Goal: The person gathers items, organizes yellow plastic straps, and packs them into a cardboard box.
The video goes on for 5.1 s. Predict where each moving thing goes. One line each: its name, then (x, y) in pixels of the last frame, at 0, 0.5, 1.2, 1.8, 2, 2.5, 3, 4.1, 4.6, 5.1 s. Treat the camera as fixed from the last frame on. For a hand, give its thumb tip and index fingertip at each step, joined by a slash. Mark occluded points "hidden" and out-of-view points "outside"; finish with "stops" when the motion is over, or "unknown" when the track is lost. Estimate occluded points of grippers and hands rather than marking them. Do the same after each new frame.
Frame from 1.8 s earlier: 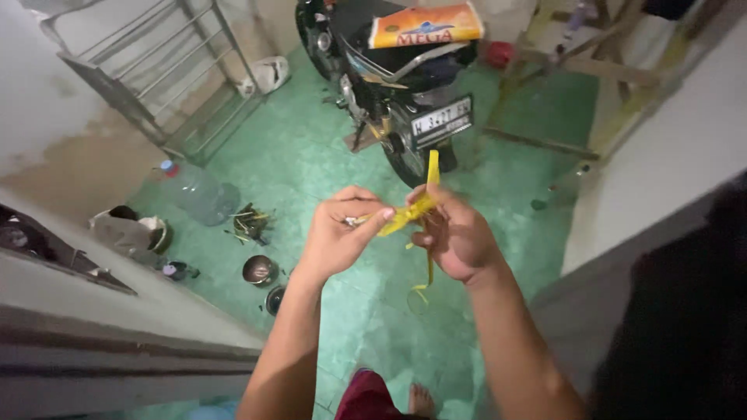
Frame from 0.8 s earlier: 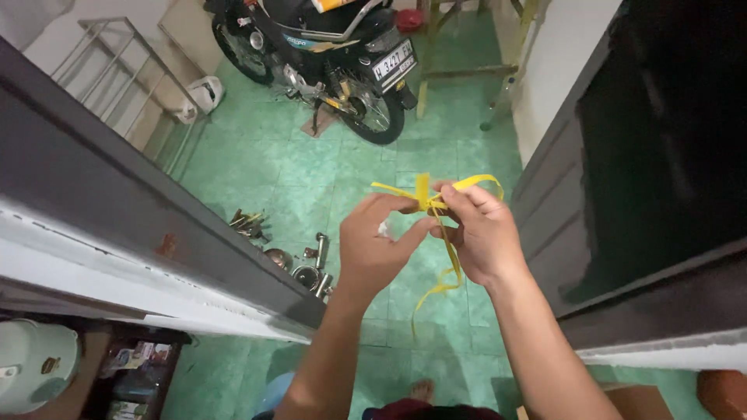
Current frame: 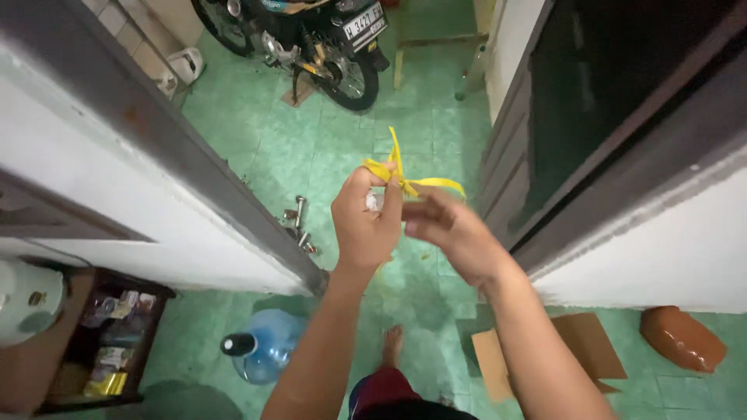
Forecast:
yellow plastic straps: (400, 178) (434, 225) (410, 242) (514, 318) (533, 306) (586, 350) (603, 375) (548, 359) (440, 369) (440, 369)
open brown cardboard box: (560, 356) (560, 356) (560, 356) (560, 356) (560, 356) (560, 356) (560, 356) (547, 357) (551, 360) (510, 375)
crumpled white paper scrap: (373, 202) (432, 272) (479, 300) (505, 315) (488, 327) (588, 352) (618, 397) outside outside hidden
left hand: (395, 179)/(385, 181) (449, 260)/(439, 256) (301, 239)/(289, 231) (523, 332)/(526, 321) (522, 310)/(518, 318) (567, 305)/(580, 324) (608, 347)/(621, 357) (537, 402)/outside (505, 418)/(511, 419) outside
right hand: (415, 219)/(406, 196) (439, 287)/(497, 233) (480, 257)/(485, 280) (584, 275)/(577, 297) (657, 288)/(654, 317) (671, 350)/(668, 323) (655, 401)/(634, 385) (563, 372)/(560, 342) outside/(541, 402) outside/(504, 419)

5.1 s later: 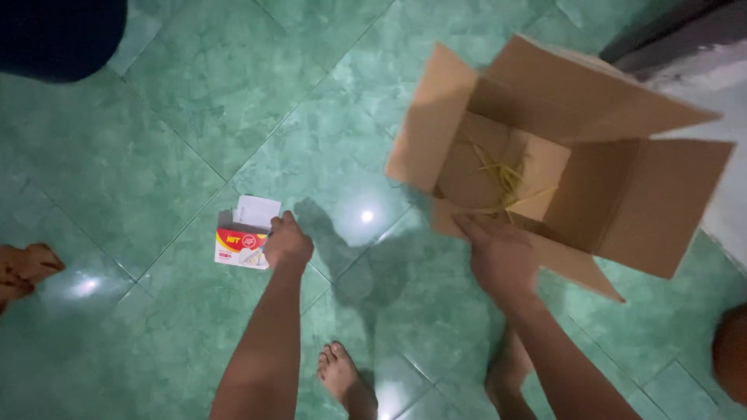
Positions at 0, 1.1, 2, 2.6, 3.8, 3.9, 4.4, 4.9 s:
open brown cardboard box: (543, 169) (426, 110) (482, 111) (503, 88) (502, 82) (502, 81) (507, 73) (517, 64)
small red and white HIT carton: (242, 246) (325, 266) (463, 107) stops
white paper receipt: (257, 211) (257, 211) (257, 211) (257, 211) (321, 156) (324, 150) (319, 167) (335, 122)
left hand: (308, 237)/(287, 221) (342, 310)/(341, 304) (402, 177)/(405, 170) (358, 171)/(348, 123) (318, 165)/(308, 162) (332, 156)/(311, 151) (338, 183)/(337, 186) (336, 119)/(335, 135)
right hand: (482, 237)/(462, 214) (327, 276)/(346, 248) (490, 239)/(507, 196) (499, 168)/(502, 151) (488, 161)/(490, 150) (489, 163)/(492, 151) (490, 171)/(491, 158) (501, 163)/(500, 160)

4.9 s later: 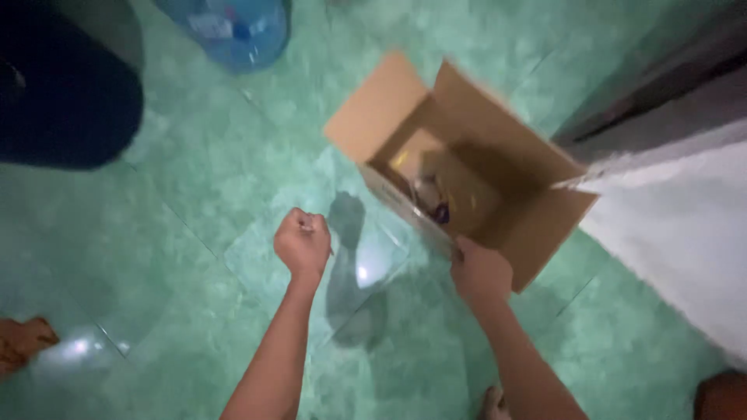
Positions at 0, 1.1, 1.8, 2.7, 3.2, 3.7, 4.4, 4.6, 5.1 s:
open brown cardboard box: (461, 175) outside outside hidden hidden outside outside outside hidden
white paper receipt: (308, 228) (354, 60) hidden hidden hidden outside outside outside hidden
crumpled white paper scrap: hidden (290, 52) hidden hidden hidden outside outside outside hidden
left hand: (313, 219)/(311, 232) outside unknown
right hand: (455, 256)/(455, 252) (531, 116)/(518, 69) outside unknown

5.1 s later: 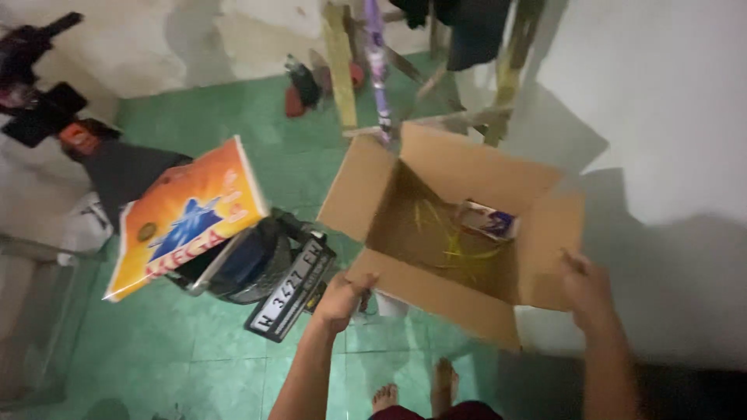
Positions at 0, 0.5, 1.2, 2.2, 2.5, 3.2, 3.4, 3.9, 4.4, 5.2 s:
open brown cardboard box: (455, 233) (461, 190) (150, 71) (56, 152) (46, 159) (54, 151) (54, 151) (54, 151) hidden hidden
white paper receipt: (391, 306) (337, 298) hidden (34, 196) (31, 201) (31, 186) (39, 228) outside outside hidden
crumpled white paper scrap: (345, 312) (305, 300) hidden (37, 234) (16, 232) (60, 239) (55, 292) outside outside hidden
left hand: (374, 275)/(369, 288) (323, 258)/(325, 251) (20, 212)/(35, 194) outside outside (23, 209)/(35, 189) (17, 261)/(21, 230) outside unknown
right hand: (565, 256)/(567, 255) (622, 253)/(621, 253) (338, 89)/(336, 44) (97, 30)/(92, 30) (88, 38)/(77, 20) (47, 232)/outside (61, 229)/(31, 221) outside outside unknown

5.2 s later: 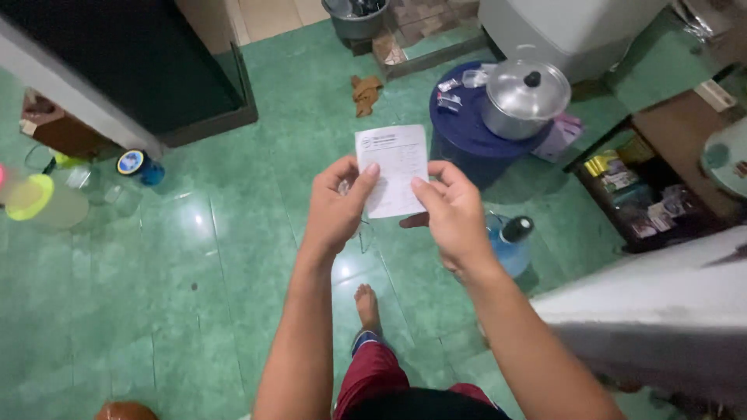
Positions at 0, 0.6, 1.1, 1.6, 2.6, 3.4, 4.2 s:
white paper receipt: (392, 170) outside outside outside outside outside outside
crumpled white paper scrap: (345, 187) (303, 0) outside outside outside outside outside
thin dark string: (363, 238) (311, 20) hidden hidden hidden hidden hidden
left hand: (374, 165)/(378, 173) outside outside outside outside outside outside
right hand: (416, 176)/(413, 169) outside outside outside outside outside outside

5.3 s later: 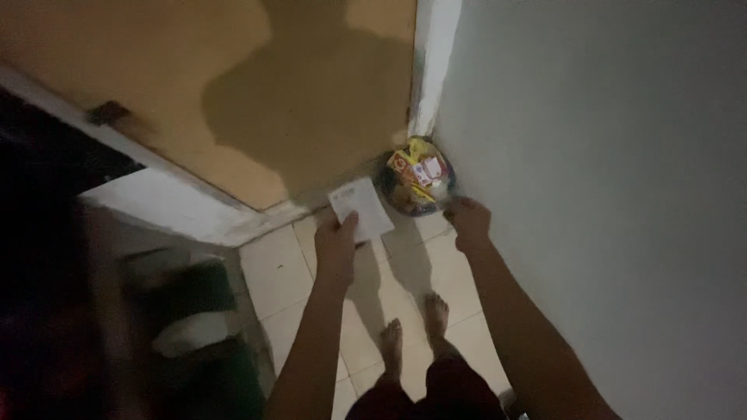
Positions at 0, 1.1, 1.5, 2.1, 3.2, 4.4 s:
white paper receipt: (361, 209) (374, 218) (472, 355) outside hidden hidden
crumpled white paper scrap: (451, 210) (484, 269) hidden hidden hidden hidden
left hand: (353, 214)/(357, 211) (355, 216)/(369, 216) (438, 344)/(461, 328) outside unknown
right hand: (451, 201)/(450, 197) (459, 283)/(487, 268) outside outside unknown

